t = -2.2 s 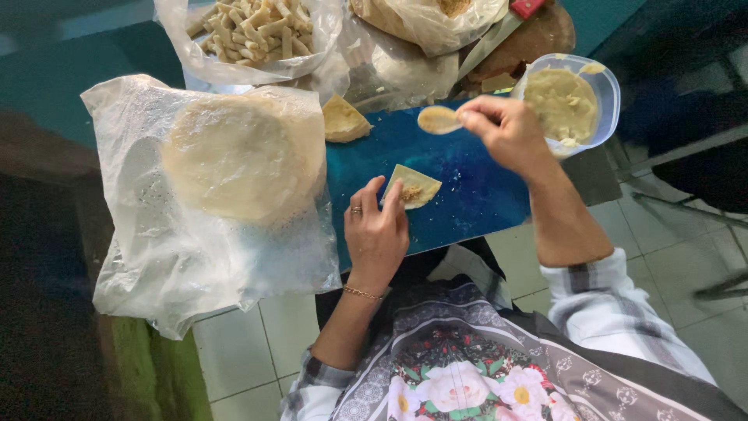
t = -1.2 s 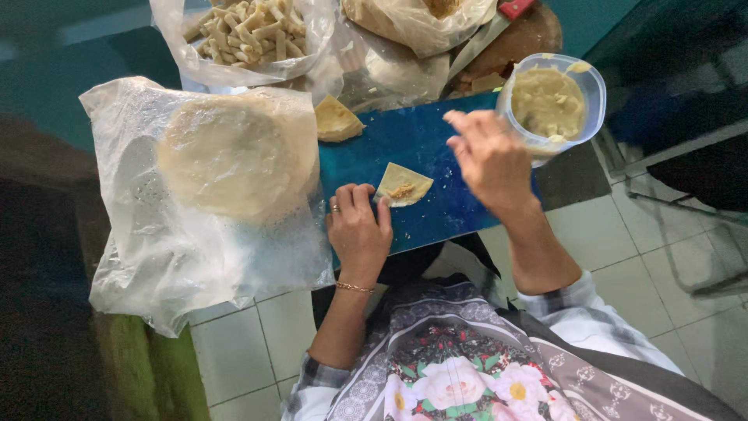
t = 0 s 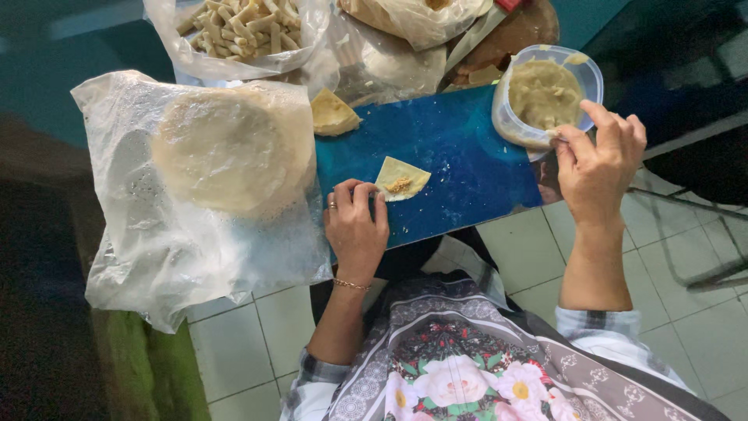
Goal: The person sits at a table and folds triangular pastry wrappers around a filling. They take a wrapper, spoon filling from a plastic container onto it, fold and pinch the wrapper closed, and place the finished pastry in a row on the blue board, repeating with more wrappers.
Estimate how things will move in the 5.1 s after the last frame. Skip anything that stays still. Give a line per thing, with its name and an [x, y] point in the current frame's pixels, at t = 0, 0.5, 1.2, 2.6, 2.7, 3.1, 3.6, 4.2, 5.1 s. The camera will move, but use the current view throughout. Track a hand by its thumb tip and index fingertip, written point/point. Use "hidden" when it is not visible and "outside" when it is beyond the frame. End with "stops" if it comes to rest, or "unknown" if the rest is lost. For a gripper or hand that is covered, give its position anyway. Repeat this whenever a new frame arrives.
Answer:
pastry wrapper with filling: [401, 179] [401, 179] [401, 179] [392, 172] [392, 171] [390, 170] [391, 167] [391, 167] [402, 181]
left hand: [381, 195]/[374, 192] [380, 197]/[374, 193] [376, 195]/[367, 190] [390, 197]/[395, 186] [388, 192]/[393, 183] [394, 186]/[393, 183] [389, 178]/[387, 177] [386, 176]/[386, 173] [402, 188]/[397, 182]
right hand: [560, 145]/[564, 138] [478, 167]/[456, 154] [440, 169]/[423, 159] [409, 201]/[398, 183] [409, 197]/[397, 182] [402, 182]/[407, 177] [399, 184]/[398, 176] [401, 178]/[402, 173] [415, 192]/[416, 186]

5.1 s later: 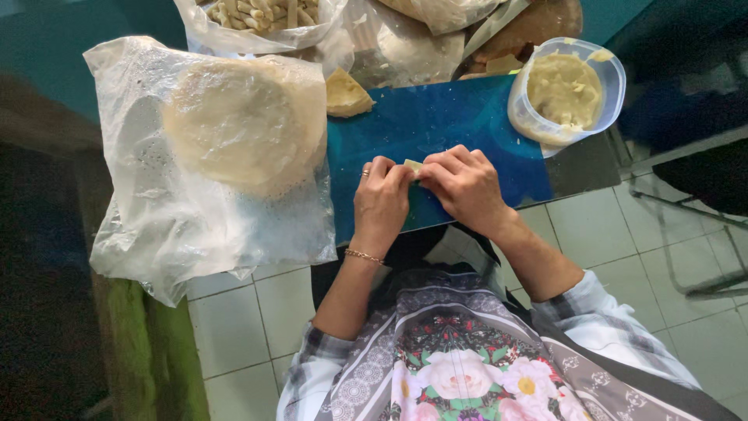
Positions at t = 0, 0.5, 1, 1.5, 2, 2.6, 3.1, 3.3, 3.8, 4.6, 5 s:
stack of triangular pastry wrappers: [347, 95] [347, 95] [347, 95] [347, 95] [363, 45] [368, 106] [373, 110] [373, 111] [376, 110] [377, 114] [370, 112]
left hand: [411, 176]/[407, 170] [390, 174]/[395, 154] [394, 177]/[399, 164] [392, 167]/[397, 149] [371, 127]/[356, 95] [368, 116]/[377, 109] [358, 119]/[383, 117] [356, 120]/[382, 120] [353, 118]/[387, 118] [373, 120]/[382, 109] [357, 122]/[369, 114]
right hand: [425, 182]/[426, 174] [412, 178]/[412, 149] [328, 13]/[331, 6] [348, 91]/[350, 83] [373, 38]/[369, 41] [382, 109]/[376, 101] [379, 118]/[376, 110] [381, 119]/[379, 113] [385, 125]/[382, 116] [387, 109]/[386, 99] [410, 62]/[410, 61]

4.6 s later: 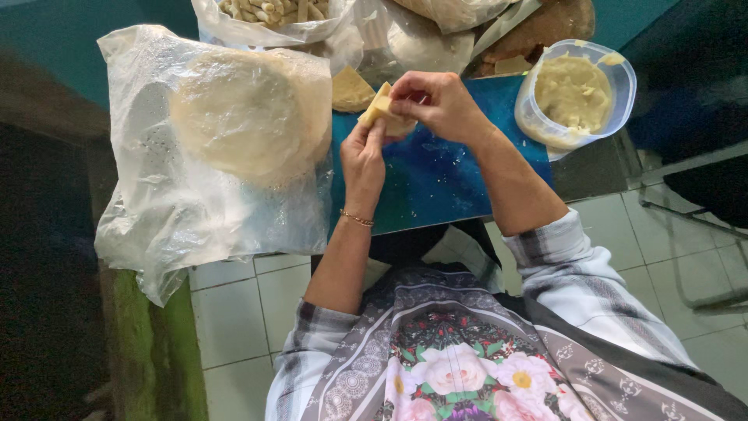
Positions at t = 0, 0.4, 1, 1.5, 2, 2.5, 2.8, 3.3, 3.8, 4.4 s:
stack of triangular pastry wrappers: [383, 111] [377, 109] [367, 111] [381, 128] [395, 148] [399, 154] stops
thin triangular pastry wrapper: hidden [403, 74] [422, 64] [411, 96] stops
thin triangular pastry wrapper: hidden hidden hidden hidden hidden hidden hidden [446, 110] [423, 111] [417, 116]
left hand: [380, 118]/[389, 108] [364, 119]/[376, 112] [350, 120]/[359, 110] [369, 138]/[383, 132] [393, 164]/[405, 152] [404, 167]/[407, 154] [401, 169]/[403, 152] [386, 168]/[391, 154] [378, 165]/[384, 153] [387, 170]/[393, 155]
right hand: [394, 107]/[393, 98] [420, 61]/[420, 60] [433, 51]/[432, 47] [426, 90]/[420, 81] [408, 171]/[407, 155] [416, 170]/[416, 160] [422, 170]/[417, 158] [470, 103]/[461, 106] [446, 123]/[432, 114] [430, 129]/[422, 113]

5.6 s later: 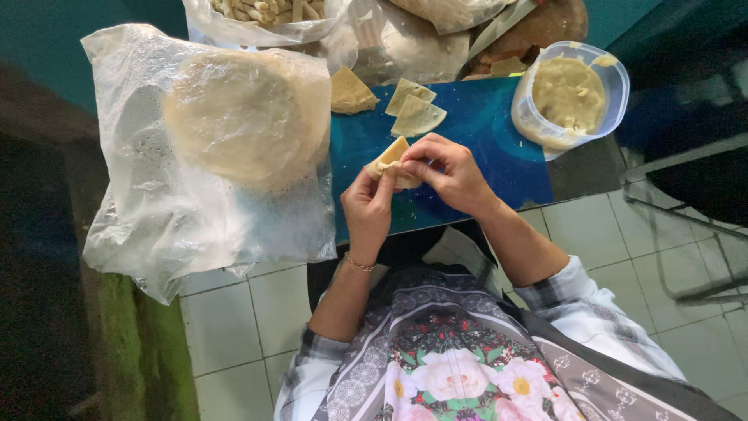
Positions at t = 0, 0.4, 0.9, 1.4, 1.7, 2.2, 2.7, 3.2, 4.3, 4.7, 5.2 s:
stack of triangular pastry wrappers: [394, 161] [394, 168] [391, 167] [380, 160] [379, 159] [387, 153] [393, 158] [395, 182] [371, 165] [374, 163] [396, 162]
thin triangular pastry wrapper: hidden [406, 158] [418, 148] [418, 127] [416, 132] [425, 132] stops
thin triangular pastry wrapper: hidden hidden hidden hidden hidden hidden hidden [410, 177] [415, 153] [422, 157] [427, 148]
left hand: [392, 168]/[395, 161] [391, 170]/[393, 157] [387, 169]/[388, 157] [365, 169]/[373, 159] [358, 170]/[372, 158] [375, 170]/[390, 160] [391, 173]/[391, 158] [394, 175]/[394, 174] [354, 169]/[364, 160] [359, 170]/[371, 162] [391, 181]/[397, 165]
right hand: [408, 167]/[405, 162] [418, 155]/[414, 147] [439, 136]/[436, 132] [424, 139]/[428, 133] [419, 151]/[421, 140] [398, 180]/[401, 165] [399, 184]/[404, 161] [416, 176]/[414, 170] [433, 173]/[423, 155] [441, 177]/[427, 158] [406, 179]/[407, 165]

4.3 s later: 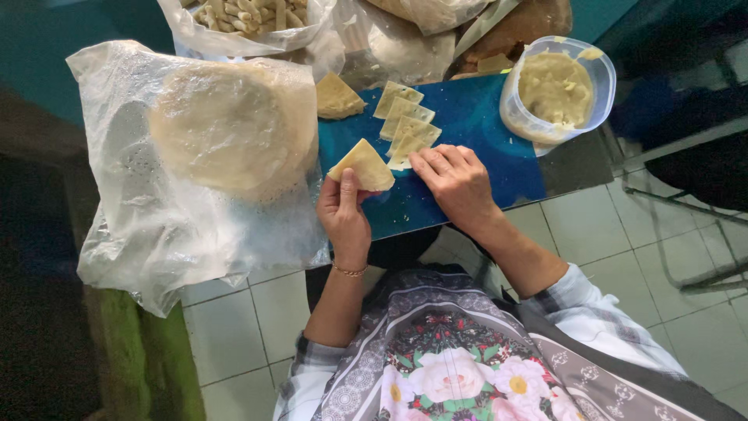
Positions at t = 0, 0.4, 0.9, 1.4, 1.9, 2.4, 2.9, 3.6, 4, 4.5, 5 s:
stack of triangular pastry wrappers: [363, 167] [366, 165] [388, 163] [393, 164] [396, 167] [398, 176] [390, 174] [370, 180] [397, 182] [398, 176] [404, 185]
thin triangular pastry wrapper: hidden hidden hidden hidden hidden hidden [446, 151] [424, 166] stops
left hand: [346, 172]/[356, 163] [352, 173]/[363, 164] [384, 182]/[389, 166] [389, 184]/[389, 163] [399, 188]/[397, 164] [397, 187]/[395, 176] [374, 185]/[374, 180] [364, 182]/[365, 176] [390, 190]/[395, 175] [398, 195]/[400, 174] [399, 193]/[401, 178]
right hand: [426, 172]/[415, 155] [434, 176]/[419, 157] [398, 180]/[398, 166] [405, 187]/[404, 173] [412, 186]/[412, 179] [411, 191]/[417, 179] [476, 139]/[470, 138] [417, 188]/[424, 179] [421, 187]/[426, 176] [409, 192]/[412, 176] [419, 189]/[417, 180]

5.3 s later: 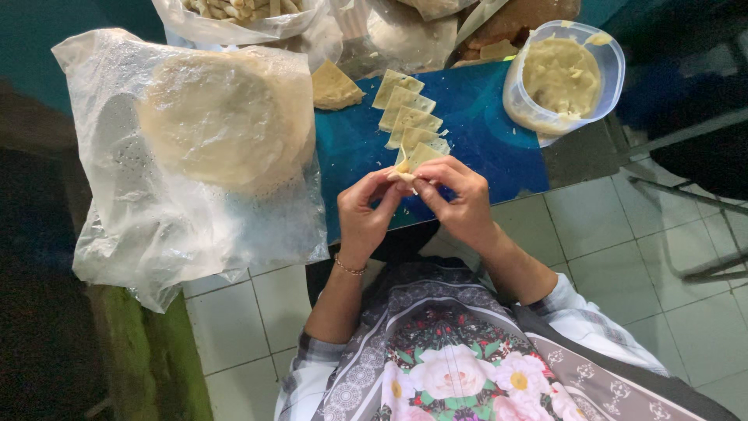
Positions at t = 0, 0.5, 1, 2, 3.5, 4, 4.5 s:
stack of triangular pastry wrappers: [402, 175] [392, 178] [376, 174] [419, 200] [435, 221] [441, 226] [440, 229]
thin triangular pastry wrapper: hidden [437, 160] [432, 172] [425, 184] stops
left hand: [402, 185]/[400, 171] [379, 184]/[381, 178] [370, 178]/[372, 171] [404, 206]/[404, 196] [414, 227]/[435, 205] [406, 219]/[441, 201] [404, 229]/[437, 216]
right hand: [422, 183]/[420, 176] [475, 149]/[470, 145] [459, 176]/[461, 171] [436, 189]/[432, 171] [478, 194]/[470, 182] [452, 211]/[447, 194] [449, 213]/[445, 199]

